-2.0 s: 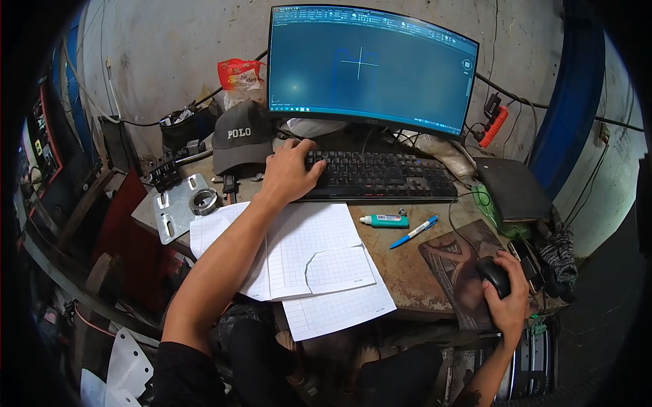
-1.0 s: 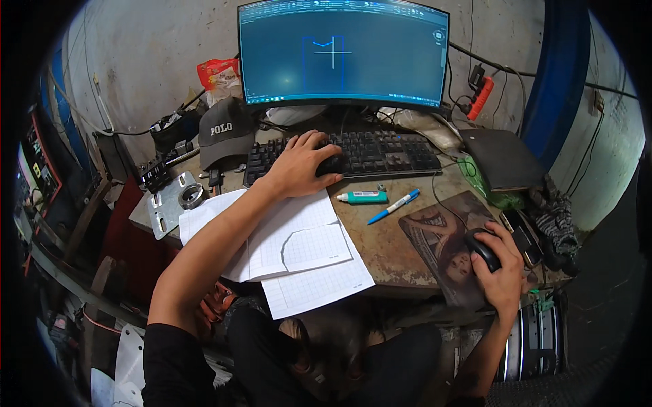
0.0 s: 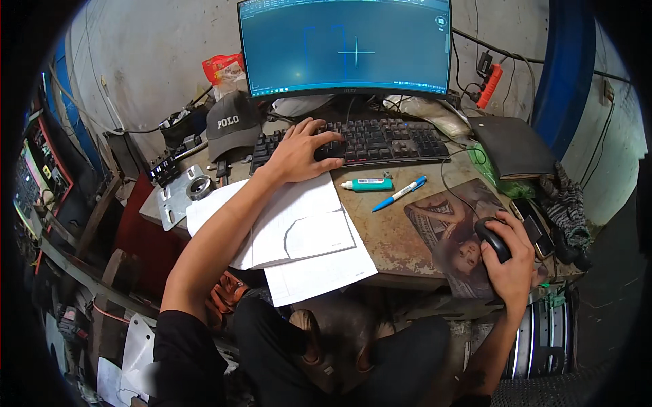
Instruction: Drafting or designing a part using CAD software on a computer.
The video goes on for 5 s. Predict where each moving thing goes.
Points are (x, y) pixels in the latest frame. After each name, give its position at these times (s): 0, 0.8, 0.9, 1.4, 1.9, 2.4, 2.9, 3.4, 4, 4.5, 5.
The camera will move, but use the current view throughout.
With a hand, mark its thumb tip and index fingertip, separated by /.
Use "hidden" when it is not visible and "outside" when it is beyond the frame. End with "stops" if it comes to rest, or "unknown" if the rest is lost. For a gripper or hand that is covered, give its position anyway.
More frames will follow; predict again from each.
left hand: (341, 165)/(336, 137) (338, 156)/(330, 127) (335, 153)/(327, 127) (321, 149)/(316, 132) (319, 152)/(317, 133) (314, 146)/(314, 130) (256, 134)/(265, 131) (250, 138)/(261, 136) (253, 143)/(263, 143) (265, 134)/(269, 121) (276, 136)/(277, 119)
right hand: (488, 248)/(492, 227) (489, 248)/(493, 227) (489, 248)/(493, 228) (501, 217)/(507, 193) (445, 161)/(434, 137) (440, 148)/(426, 129) (451, 150)/(437, 140) (451, 152)/(437, 143) (463, 145)/(452, 134) (452, 145)/(439, 137) (456, 146)/(440, 139)

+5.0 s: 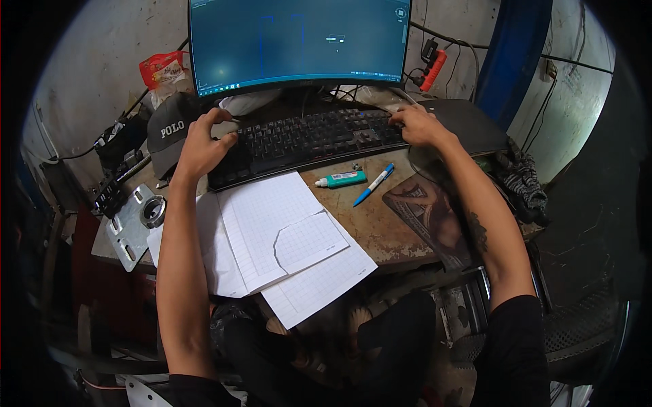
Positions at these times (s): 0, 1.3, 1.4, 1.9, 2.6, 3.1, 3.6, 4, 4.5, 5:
left hand: (229, 137)/(227, 119) (218, 132)/(212, 123) (218, 131)/(213, 123) (225, 130)/(218, 121) (258, 144)/(249, 127) (276, 161)/(265, 138) (277, 161)/(265, 137) (278, 161)/(267, 137) (280, 165)/(272, 139) (274, 170)/(252, 140)
right hand: (411, 130)/(394, 124) (466, 191)/(462, 174) (469, 205)/(467, 186) (463, 222)/(463, 203) stops

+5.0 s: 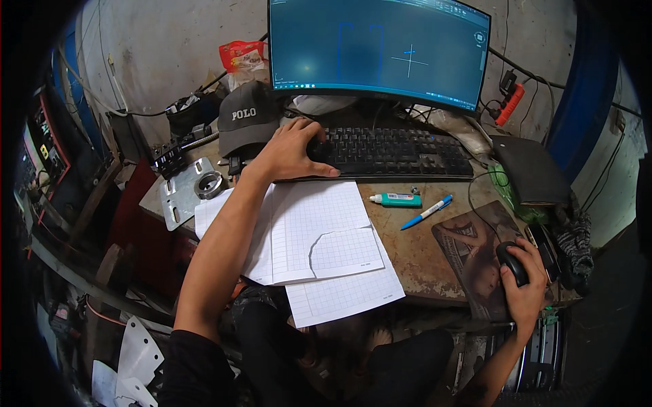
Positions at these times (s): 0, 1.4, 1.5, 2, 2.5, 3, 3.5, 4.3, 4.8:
left hand: (335, 176)/(320, 141) (334, 173)/(314, 143) (334, 172)/(313, 142) (373, 178)/(373, 140) (406, 181)/(402, 140) (359, 175)/(360, 146) (366, 165)/(365, 135) (339, 157)/(334, 132) (311, 137)/(309, 123)

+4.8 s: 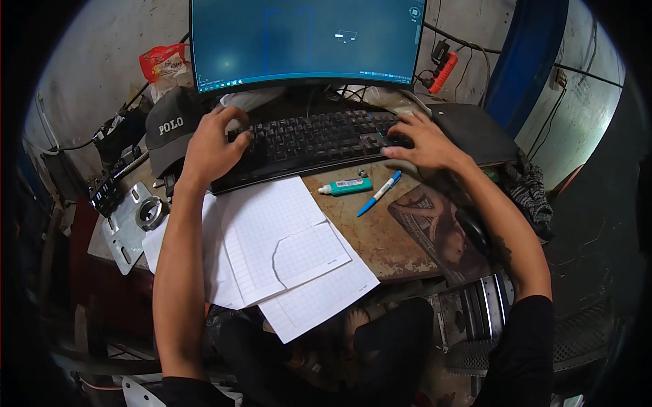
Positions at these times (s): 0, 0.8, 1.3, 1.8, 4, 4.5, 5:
left hand: (246, 136)/(242, 121) (204, 147)/(218, 146) (214, 142)/(217, 134) (224, 142)/(228, 122) (254, 136)/(246, 119) (290, 169)/(287, 142) (289, 149)/(285, 127)
right hand: (387, 155)/(392, 130) (409, 150)/(415, 126) (400, 156)/(406, 131) (397, 156)/(404, 128) (470, 237)/(471, 217) stops

